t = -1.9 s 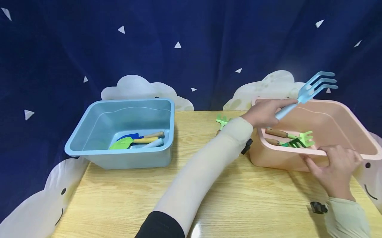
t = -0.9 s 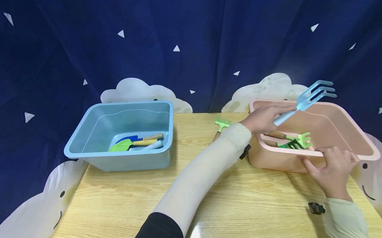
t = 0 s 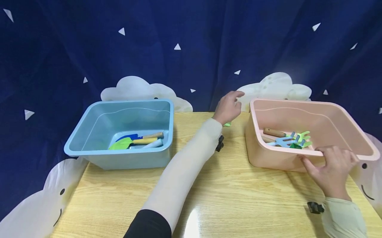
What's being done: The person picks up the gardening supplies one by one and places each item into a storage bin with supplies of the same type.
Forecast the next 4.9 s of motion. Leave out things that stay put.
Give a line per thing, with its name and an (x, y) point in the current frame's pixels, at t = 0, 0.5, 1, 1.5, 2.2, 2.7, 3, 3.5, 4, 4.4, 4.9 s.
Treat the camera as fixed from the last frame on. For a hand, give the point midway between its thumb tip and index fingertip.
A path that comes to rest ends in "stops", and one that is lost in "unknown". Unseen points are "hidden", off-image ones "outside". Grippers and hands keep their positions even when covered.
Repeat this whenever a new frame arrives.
light green rake with wooden handle: (224, 128) (224, 128) (224, 128) (219, 131) (219, 132) (219, 131) (218, 132) stops
left hand: (243, 97) (225, 107) (217, 123) (219, 137) (218, 139) (216, 141) (216, 139) (217, 134) stops

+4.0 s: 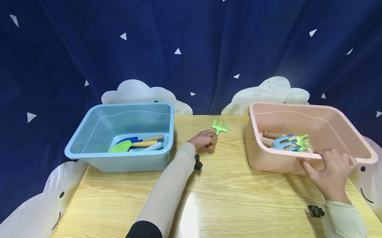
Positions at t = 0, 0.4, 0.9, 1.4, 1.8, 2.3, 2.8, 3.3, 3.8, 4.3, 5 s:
light green rake with wooden handle: (216, 135) (216, 135) (216, 135) (216, 135) (216, 131) (230, 109) (239, 104) (251, 101) (268, 101) (290, 114) (292, 117)
left hand: (218, 137) (218, 136) (216, 137) (216, 138) (217, 134) (230, 113) (238, 110) (248, 107) (264, 108) (282, 119) (284, 122)

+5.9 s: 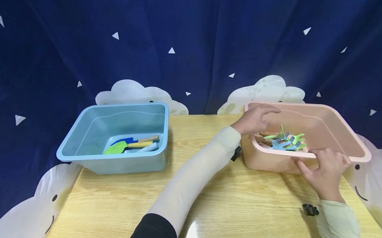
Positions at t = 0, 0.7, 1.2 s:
left hand: (275, 117) (255, 118) (234, 147)

